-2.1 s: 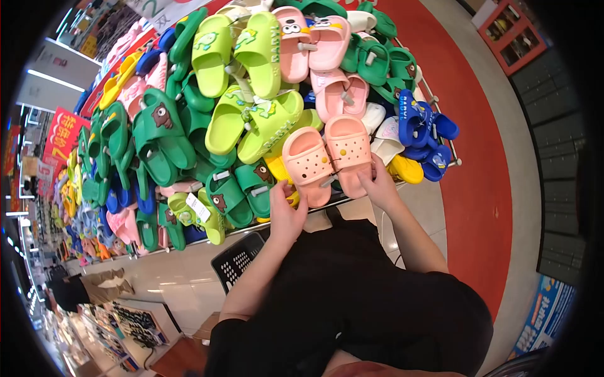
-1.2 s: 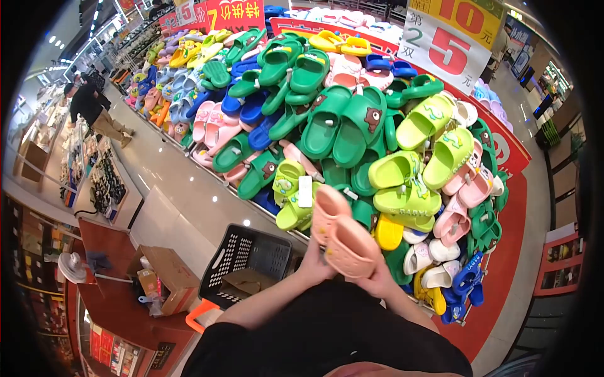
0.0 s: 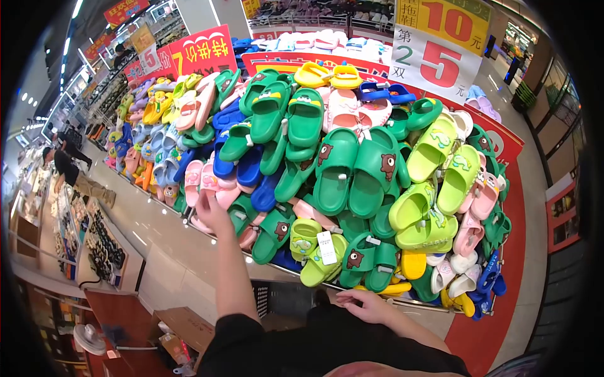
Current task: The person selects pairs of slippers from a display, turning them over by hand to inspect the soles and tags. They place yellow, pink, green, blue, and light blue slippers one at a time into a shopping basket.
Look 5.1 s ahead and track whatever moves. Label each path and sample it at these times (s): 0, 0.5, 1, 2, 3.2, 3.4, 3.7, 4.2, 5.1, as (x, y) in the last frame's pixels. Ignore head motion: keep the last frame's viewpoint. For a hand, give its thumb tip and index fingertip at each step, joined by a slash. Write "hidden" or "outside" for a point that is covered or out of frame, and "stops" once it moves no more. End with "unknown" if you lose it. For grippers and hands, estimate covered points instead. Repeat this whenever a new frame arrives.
pair of yellow dinosaur slippers: hidden hidden hidden (268, 324) (271, 322) (275, 327) (267, 342) (321, 342) (416, 313)
brown paper bag: (307, 353) (307, 353) (307, 353) (258, 321) (276, 322) (275, 323) (276, 326) hidden hidden
left hand: (211, 197)/(204, 192) (270, 298)/(263, 294) (310, 347)/(308, 345) (291, 321)/(288, 319) (280, 323)/(279, 328) (274, 331)/(273, 336) (267, 350)/(267, 354) (278, 369)/(276, 362) (384, 282)/(394, 282)
right hand: (348, 306)/(340, 295) (361, 318)/(350, 310) (369, 329)/(359, 326) unknown

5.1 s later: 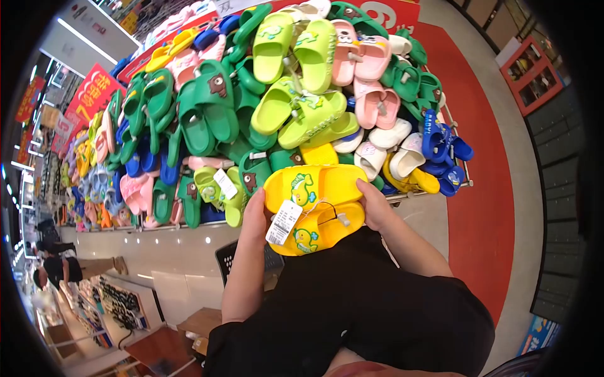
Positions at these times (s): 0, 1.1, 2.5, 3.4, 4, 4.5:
pair of yellow dinosaur slippers: (314, 207) (272, 221) (358, 149) (352, 151) stops
left hand: (263, 189)/(280, 185) (249, 249)/(243, 223) (332, 152)/(325, 134) (336, 181)/(321, 155) (338, 187)/(324, 160) (337, 181)/(333, 155)
right hand: (359, 181)/(342, 180) (313, 241)/(304, 221) (380, 169)/(388, 166) (342, 169)/(358, 138) (346, 172)/(367, 142) (351, 173)/(367, 142)

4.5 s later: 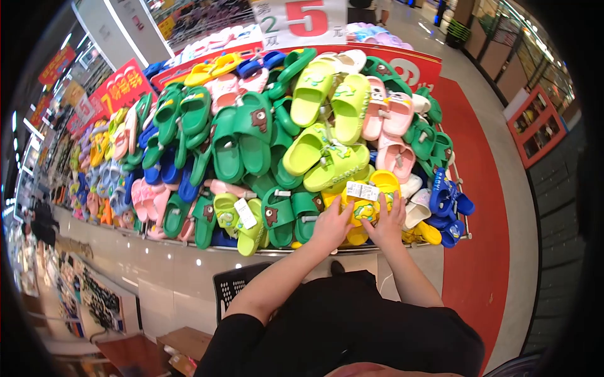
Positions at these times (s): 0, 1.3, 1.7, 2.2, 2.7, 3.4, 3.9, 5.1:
pair of yellow dinosaur slippers: (368, 200) (383, 204) stops
pair of pink cartoon-face slippers: (387, 111) (387, 111) (386, 107) (385, 108) (414, 116) (311, 218) (335, 209) (355, 209)
left hand: (353, 226)/(353, 203) (294, 263)/(294, 258) (301, 278)/(300, 273) (291, 273)/(291, 268) (289, 259)/(289, 253) (287, 222)/(320, 207) (292, 209)/(316, 186) (320, 196)/(324, 188)
right hand: (366, 221)/(385, 195) (398, 130)/(403, 120) (384, 101)/(388, 98) (388, 106)/(407, 94) (435, 109)/(429, 104) (361, 231)/(384, 202) (384, 198)/(371, 177) (406, 205)/(382, 191)

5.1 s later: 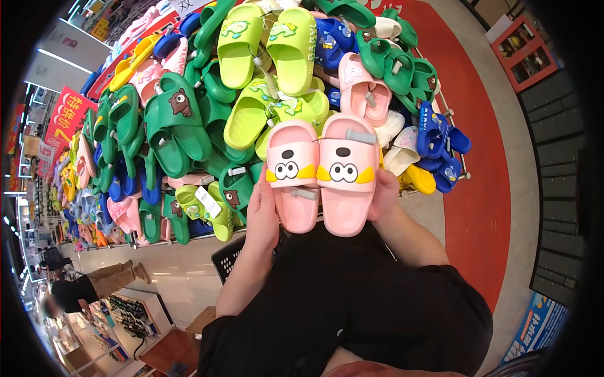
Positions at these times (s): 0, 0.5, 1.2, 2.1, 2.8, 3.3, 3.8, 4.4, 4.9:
pair of pink cartoon-face slippers: (321, 174) (310, 190) (308, 196) (267, 259) (250, 293) (259, 311) (264, 299) (261, 305) (261, 309)
left hand: (266, 180)/(273, 162) (308, 220)/(275, 183) (297, 211)/(256, 193) (286, 274)/(266, 262) (256, 294)/(253, 290) (255, 318)/(253, 309) (259, 305)/(258, 296) (250, 302)/(261, 303) (270, 301)/(267, 305)
right hand: (382, 168)/(349, 151) (347, 209)/(321, 162) (362, 180)/(328, 158) (287, 240)/(276, 230) (279, 276)/(275, 269) (279, 273)/(277, 268) unknown

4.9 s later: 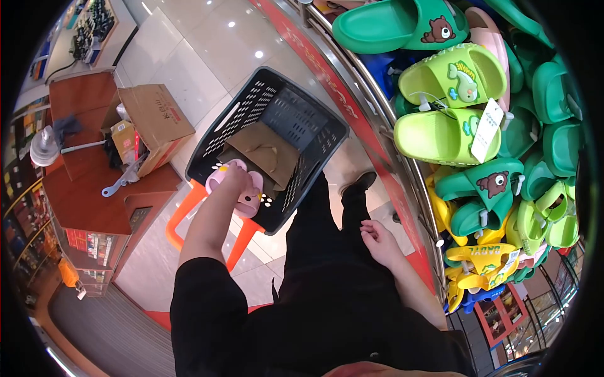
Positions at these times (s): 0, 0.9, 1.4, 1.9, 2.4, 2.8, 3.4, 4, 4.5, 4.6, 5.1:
pair of green bear slippers: (559, 118) (559, 118) (559, 118) (559, 118) hidden (543, 303) (509, 294) (516, 298) (515, 308) (509, 310) (519, 300)
left hand: (256, 191)/(243, 185) (269, 175)/(263, 162) (303, 201)/(292, 194) (504, 197)/(502, 172) unknown
right hand: (364, 235)/(364, 224) (371, 228)/(371, 220) (383, 245)/(384, 231) (452, 296)/(460, 275) (464, 305)/(473, 289) (506, 357)/(529, 311) (508, 335)/(521, 304) (509, 341)/(524, 309) (470, 371)/(516, 352) (456, 373)/(503, 361) (475, 362)/(497, 356)

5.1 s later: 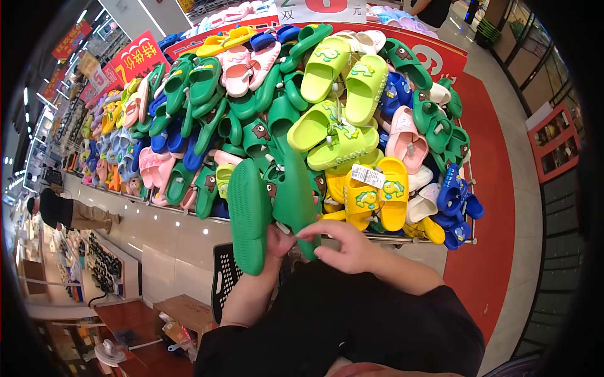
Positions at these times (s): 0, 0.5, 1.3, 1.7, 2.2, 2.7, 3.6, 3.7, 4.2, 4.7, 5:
pair of green bear slippers: (272, 207) (323, 224) (279, 236) (256, 267) (242, 272) (256, 261) (261, 254) stops
pair of dark blue slippers: (275, 38) (275, 38) (275, 38) (275, 38) (275, 38) (275, 38) (275, 38) (275, 38) (275, 38) (278, 34) (270, 19)
left hand: (267, 202)/(298, 186) (304, 231)/(308, 191) (278, 253)/(280, 241) (262, 297)/(253, 277) (246, 271)/(244, 272) (267, 264)/(262, 262) (267, 272)/(262, 268) (260, 261)/(254, 256) (245, 125)/(240, 119) (274, 35)/(262, 32) (267, 20)/(264, 17)
right hand: (319, 255)/(305, 233) (367, 191)/(331, 188) (315, 223)/(297, 212) (271, 249)/(268, 246) (269, 267)/(274, 266) (304, 268)/(306, 264) (307, 266)/(303, 258) (317, 262)/(312, 254) (365, 232)/(353, 225) (365, 235)/(359, 223) (359, 238)/(355, 226)

